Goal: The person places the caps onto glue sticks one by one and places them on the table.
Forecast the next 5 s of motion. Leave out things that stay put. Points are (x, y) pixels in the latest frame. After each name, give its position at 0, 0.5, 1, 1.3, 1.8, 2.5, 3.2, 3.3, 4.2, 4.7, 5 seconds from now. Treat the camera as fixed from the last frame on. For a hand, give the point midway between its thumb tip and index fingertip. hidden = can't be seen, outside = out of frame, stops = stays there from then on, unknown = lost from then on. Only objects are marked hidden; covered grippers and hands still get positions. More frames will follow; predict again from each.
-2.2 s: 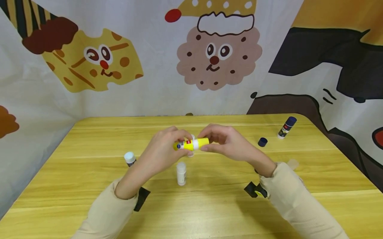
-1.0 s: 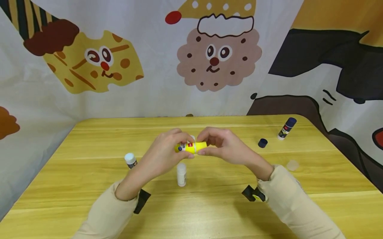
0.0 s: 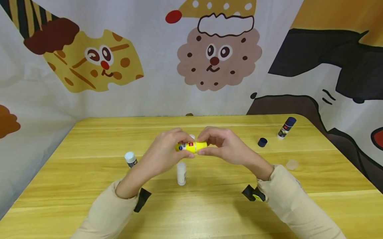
yellow glue stick: (186, 147) (186, 147) (185, 148) (185, 147) (185, 145) (197, 143) (224, 130) (229, 128) (258, 123) (268, 125) (271, 126)
yellow cap: (202, 145) (202, 146) (201, 146) (201, 147) (202, 142) (214, 135) (240, 121) (245, 119) (271, 116) (279, 117) (281, 118)
left hand: (195, 152) (196, 151) (195, 153) (194, 152) (196, 149) (185, 141) (172, 138) (168, 137) (135, 133) (117, 137) (112, 139)
right hand: (199, 150) (199, 150) (199, 151) (198, 150) (201, 147) (214, 137) (239, 121) (243, 119) (271, 114) (280, 115) (282, 116)

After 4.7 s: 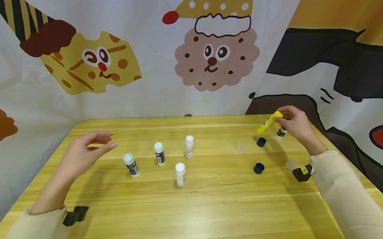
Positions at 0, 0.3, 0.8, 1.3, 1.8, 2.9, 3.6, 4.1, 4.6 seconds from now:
yellow cap: (277, 116) (279, 117) (278, 120) (276, 122) (273, 120) (270, 119) stops
left hand: (115, 139) (110, 141) (109, 145) (110, 147) (110, 149) (115, 153) (120, 155) (122, 157) (128, 158)
right hand: (278, 114) (281, 116) (280, 119) (277, 120) (274, 119) (277, 121) (282, 133) (275, 144) (263, 160)

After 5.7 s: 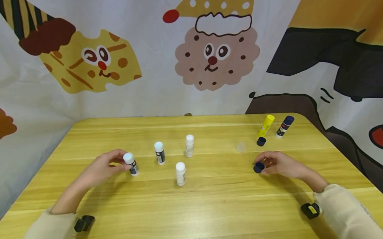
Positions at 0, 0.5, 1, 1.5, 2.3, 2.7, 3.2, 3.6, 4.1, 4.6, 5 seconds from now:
navy glue stick: (132, 164) (132, 164) (129, 162) (127, 157) (140, 144) (150, 139) (158, 137) (162, 134) (164, 134) (169, 138) (171, 140)
navy cap: (259, 167) (259, 168) (259, 166) (259, 159) (246, 146) (236, 142) (228, 140) (223, 138) (217, 137) (204, 138) (195, 140)
left hand: (131, 162) (131, 162) (130, 161) (128, 153) (145, 139) (155, 138) (162, 137) (168, 135) (170, 135) (176, 140) (178, 143)
right hand: (260, 168) (260, 168) (261, 167) (259, 161) (246, 148) (237, 145) (228, 143) (222, 140) (217, 140) (202, 140) (194, 142)

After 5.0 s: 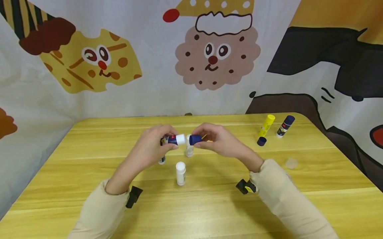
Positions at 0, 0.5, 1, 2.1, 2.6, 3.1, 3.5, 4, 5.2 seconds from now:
navy cap: (195, 139) (193, 140) (191, 140) (188, 143) (188, 145) stops
left hand: (178, 142) (180, 145) (180, 147) (182, 148) (182, 150) (182, 150) stops
right hand: (195, 141) (192, 142) (191, 143) (190, 145) (190, 147) stops

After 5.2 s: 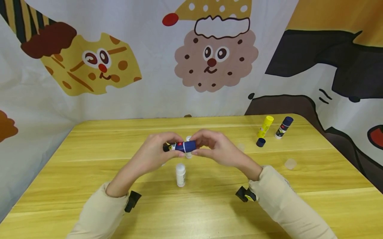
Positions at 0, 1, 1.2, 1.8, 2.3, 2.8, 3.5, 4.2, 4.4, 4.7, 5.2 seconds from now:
navy glue stick: (174, 147) (195, 137) (202, 135) (220, 130) (233, 128) (242, 127) (248, 128) stops
navy cap: (190, 146) (213, 133) (219, 130) (236, 124) (247, 121) (252, 120) (255, 120) (254, 120) stops
left hand: (185, 150) (170, 143) (167, 143) (159, 143) (153, 142) (149, 143) (150, 147) stops
right hand: (192, 148) (216, 134) (222, 131) (239, 126) (249, 122) (253, 119) stops

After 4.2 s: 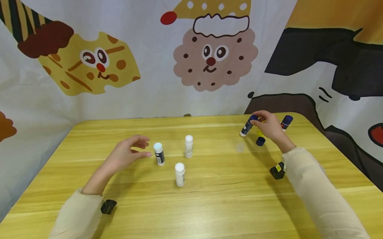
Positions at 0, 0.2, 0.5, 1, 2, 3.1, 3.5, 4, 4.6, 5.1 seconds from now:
right hand: (254, 118) (253, 118) (253, 117) (252, 118) (258, 123) (261, 135) (262, 138) (262, 140) stops

